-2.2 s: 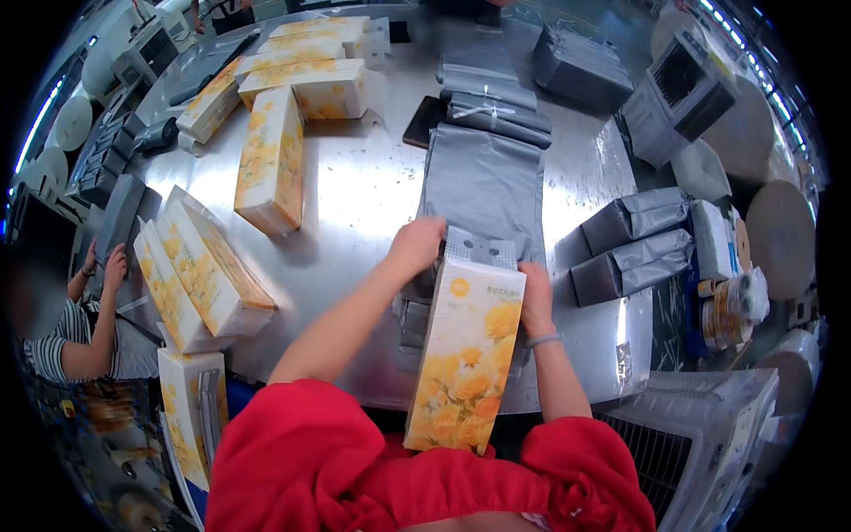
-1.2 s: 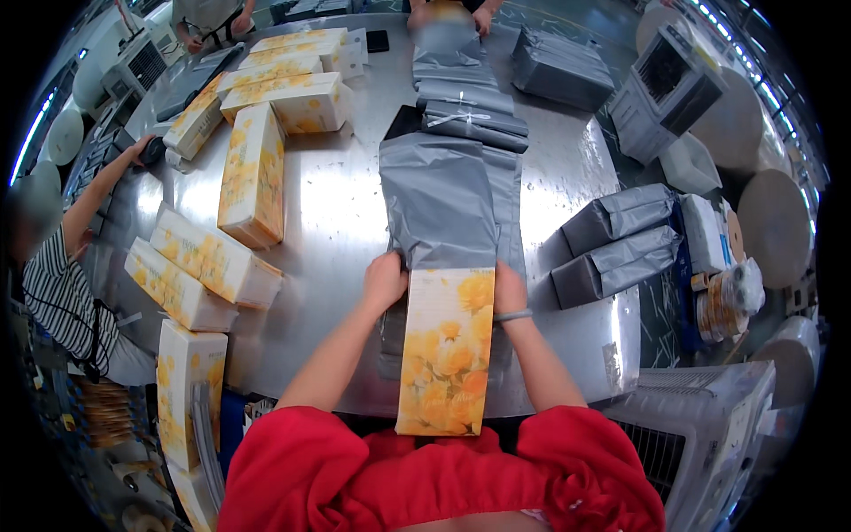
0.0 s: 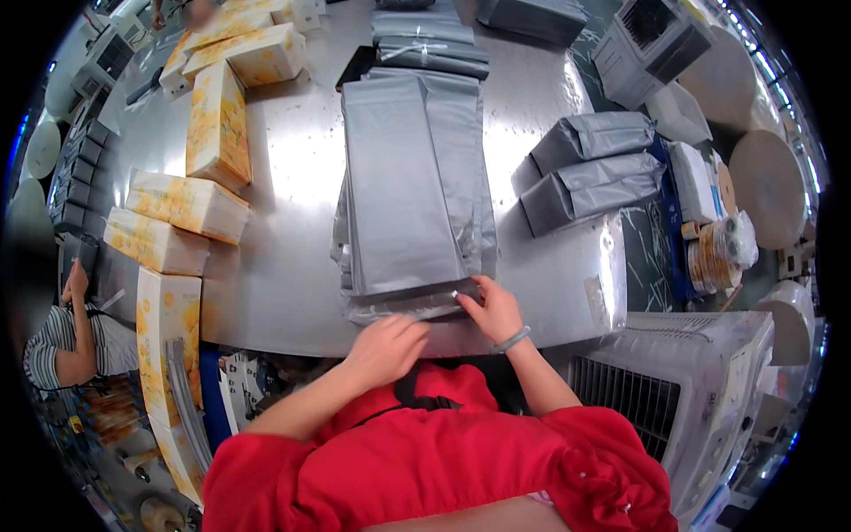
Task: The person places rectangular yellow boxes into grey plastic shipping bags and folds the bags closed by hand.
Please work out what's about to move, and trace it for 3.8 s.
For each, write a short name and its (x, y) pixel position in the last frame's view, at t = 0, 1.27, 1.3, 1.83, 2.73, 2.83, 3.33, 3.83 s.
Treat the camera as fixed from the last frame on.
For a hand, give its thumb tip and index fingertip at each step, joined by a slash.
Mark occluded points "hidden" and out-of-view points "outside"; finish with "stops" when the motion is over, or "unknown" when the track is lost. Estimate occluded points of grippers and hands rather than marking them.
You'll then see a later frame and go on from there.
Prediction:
yellow floral box: (169, 343) (169, 343) (169, 343) (169, 343) (163, 243) (183, 253) (232, 265) (417, 299)
grey plastic shipping bag: (402, 193) (403, 171) (408, 170) (383, 155) hidden hidden hidden (581, 142)
grey plastic shipping bag: hidden hidden hidden hidden (399, 169) (399, 169) (399, 169) (413, 144)
left hand: (427, 341)/(422, 334) (348, 259)/(345, 265) (349, 243)/(346, 252) (354, 198)/(343, 176) (206, 254)/(175, 221) (238, 259)/(205, 222) (258, 306)/(228, 257) (373, 226)/(374, 215)
right hand: (460, 302)/(474, 292) (486, 235)/(483, 238) (483, 221)/(481, 227) (430, 195)/(441, 171) unknown

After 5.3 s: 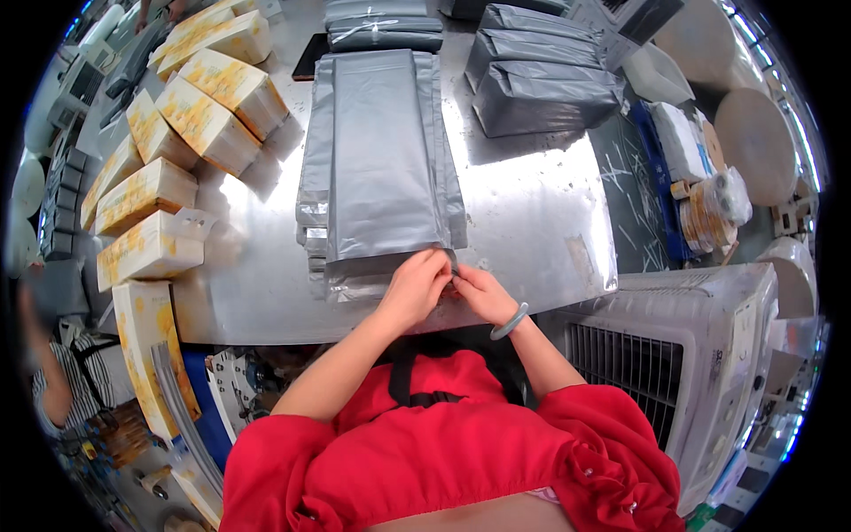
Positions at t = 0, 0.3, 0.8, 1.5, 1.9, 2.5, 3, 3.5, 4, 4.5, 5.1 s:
yellow floral box: (149, 352) (149, 352) (149, 352) (149, 352) (149, 352) (156, 294) (383, 263) (387, 266) hidden hidden hidden
grey plastic shipping bag: (383, 162) (380, 162) (388, 144) (397, 103) (517, 112) (518, 87) stops
grey plastic shipping bag: hidden hidden hidden hidden (347, 132) (347, 132) (370, 109) (382, 105) (366, 156) (372, 149) (380, 151)
left hand: (439, 283)/(439, 272) (312, 406)/(312, 394) (325, 238)/(325, 239) (408, 184)/(360, 155) (320, 232)/(297, 202) (156, 313)/(118, 265) (333, 202)/(332, 194) (342, 191)/(340, 183) (340, 279)/(330, 288) (357, 335)/(350, 334) (359, 334)/(353, 330)
right hand: (452, 280)/(447, 280) (487, 280)/(474, 262) (478, 207)/(478, 213) (450, 161)/(452, 131) (587, 118)/(573, 77) (481, 161)/(474, 128) (447, 165)/(429, 166) (438, 193)/(442, 188) (458, 252)/(461, 248) (437, 273)/(441, 271) (461, 260)/(464, 250)

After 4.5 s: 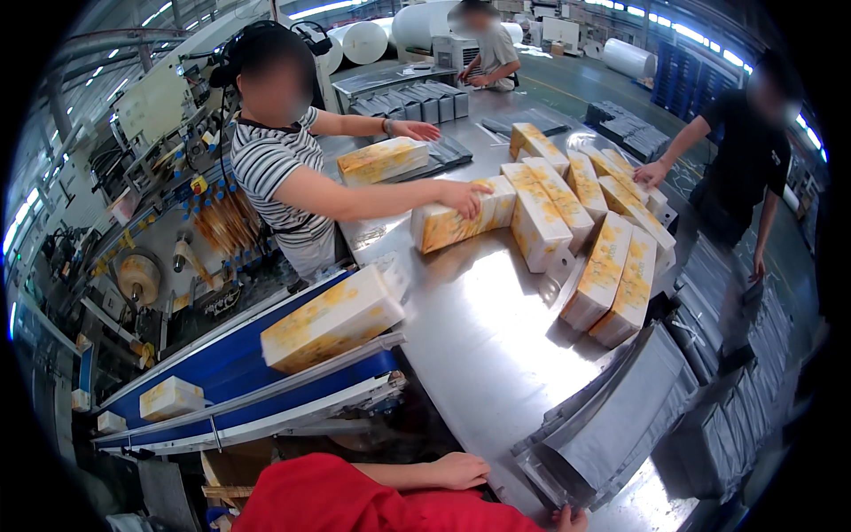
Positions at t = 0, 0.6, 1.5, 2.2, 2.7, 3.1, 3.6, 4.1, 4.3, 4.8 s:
yellow floral box: (332, 319) (332, 319) (332, 319) (332, 319) (332, 319) (332, 319) (505, 271) (585, 474) (564, 469) (565, 468)
grey plastic shipping bag: (625, 412) (617, 409) (610, 409) (629, 403) (637, 387) (680, 407) (683, 483) hidden hidden hidden
grey plastic shipping bag: hidden hidden hidden hidden hidden hidden (616, 404) (616, 404) (644, 384) (655, 388)
left hand: (484, 482)/(479, 476) (492, 486)/(489, 479) (547, 509)/(553, 507) (525, 440)/(532, 441) (590, 407)/(584, 399) (627, 446)/(648, 426) (471, 288)/(470, 242) (555, 440)/(563, 422) (591, 409)/(594, 406) (591, 410)/(594, 401)
right hand: (565, 507)/(563, 506) (570, 510)/(576, 506) (564, 514)/(562, 507) (600, 500)/(595, 494) (628, 449)/(623, 454) (668, 473)/(659, 454) (701, 493)/(725, 482) (652, 444)/(646, 433) (629, 459)/(631, 450) (622, 463)/(622, 461)

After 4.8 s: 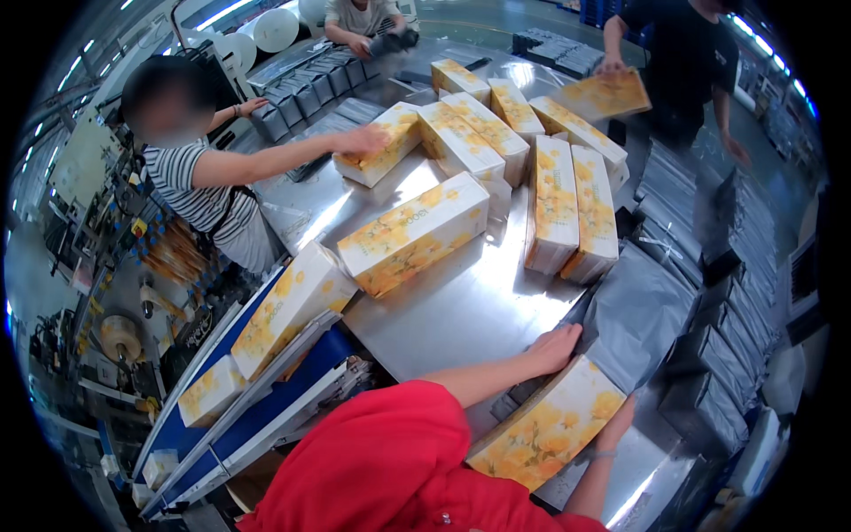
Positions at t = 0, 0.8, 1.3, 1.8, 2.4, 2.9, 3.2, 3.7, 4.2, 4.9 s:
yellow floral box: (412, 233) (412, 233) (412, 233) (412, 233) (412, 233) (412, 233) (412, 233) (412, 233) (459, 252) (560, 367)
grey plastic shipping bag: (636, 317) (587, 359) (586, 362) (597, 357) (609, 352) (616, 327) (626, 330) (692, 442) hidden hidden
left hand: (570, 351)/(571, 342) (558, 464)/(562, 452) (517, 465)/(526, 457) (569, 460)/(572, 452) (507, 417)/(516, 416) (557, 353)/(557, 346) (595, 360)/(596, 338) (718, 369)/(703, 352) (460, 285)/(462, 244) (524, 395)/(540, 346)
right hand: (618, 400)/(618, 397) (559, 465)/(556, 465) (561, 470)/(566, 458) (565, 464)/(562, 459) (588, 462)/(581, 453) (618, 387)/(615, 398) (633, 383)/(639, 363) (699, 487)/(725, 455) (639, 414)/(661, 383) (664, 394)/(668, 376)

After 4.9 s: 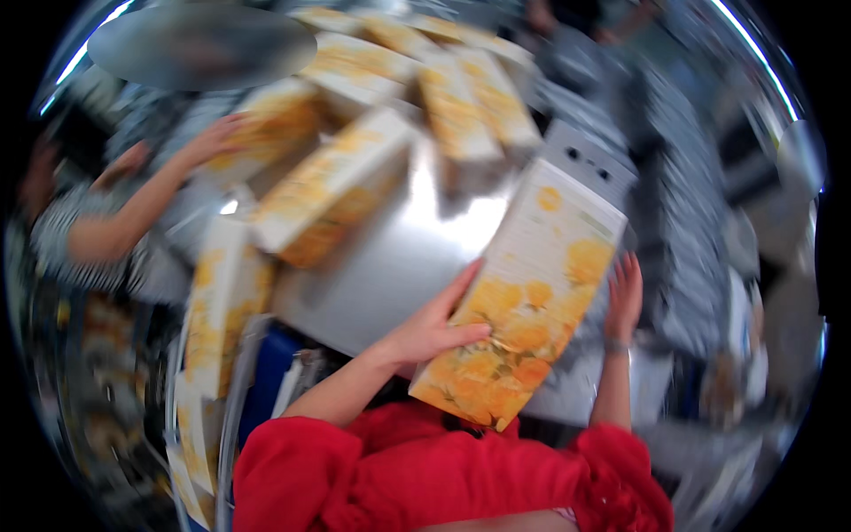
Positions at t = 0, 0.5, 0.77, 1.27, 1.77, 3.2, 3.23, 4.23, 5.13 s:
yellow floral box: (521, 295) (513, 360) (522, 361) hidden hidden hidden hidden hidden hidden
yellow floral box: (332, 184) (332, 184) (332, 184) (332, 184) (332, 184) (332, 184) (332, 184) (480, 210) (511, 358)
grey plastic shipping bag: (556, 230) (559, 223) (564, 234) (552, 258) (555, 261) (569, 211) (568, 216) (660, 366) (660, 366)
grey plastic shipping bag: hidden hidden hidden hidden hidden hidden hidden (571, 240) (566, 220)
left hand: (485, 331)/(482, 268) (517, 265)/(520, 261) (506, 283)/(506, 276) (458, 342)/(444, 341) (540, 383)/(546, 375) (536, 231)/(522, 207) (538, 240)/(527, 214) (446, 263)/(440, 205) (503, 293)/(499, 287)
right hand: (628, 282)/(625, 263) (578, 308)/(578, 304) (570, 318)/(574, 314) (554, 365)/(555, 369) (553, 378)/(541, 372) (593, 251)/(589, 244) (594, 257)/(585, 247) (655, 281)/(662, 256) (567, 325)/(569, 324)

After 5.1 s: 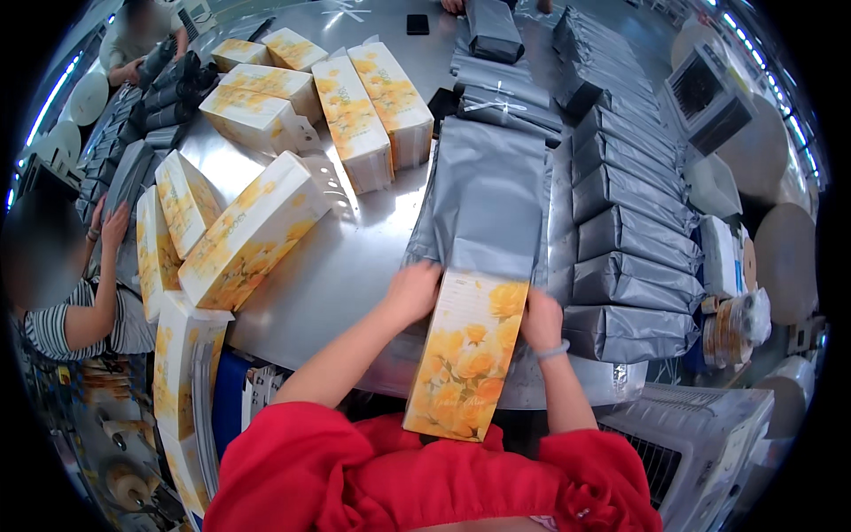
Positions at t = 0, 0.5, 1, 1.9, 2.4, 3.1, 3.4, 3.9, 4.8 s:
yellow floral box: (255, 229) (255, 229) (255, 229) (255, 229) (255, 229) (255, 229) (288, 185) (321, 213) (459, 364)
grey plastic shipping bag: (489, 199) (488, 247) (482, 256) (487, 208) (489, 195) (649, 103) stops
left hand: (436, 290)/(432, 285) (425, 377)/(408, 378) (446, 408)/(447, 400) (431, 272)/(425, 278) (437, 242)/(421, 221) (584, 135)/(592, 99) (323, 219)/(304, 171) (289, 240)/(279, 190) (427, 278)/(428, 269)
right hand: (518, 309)/(521, 308) (517, 361)/(519, 355) (523, 378)/(516, 365) (549, 279)/(542, 296) (516, 253)/(531, 231) (452, 310)/(458, 274) (470, 326)/(476, 289) (560, 257)/(565, 234) (514, 301)/(519, 300)

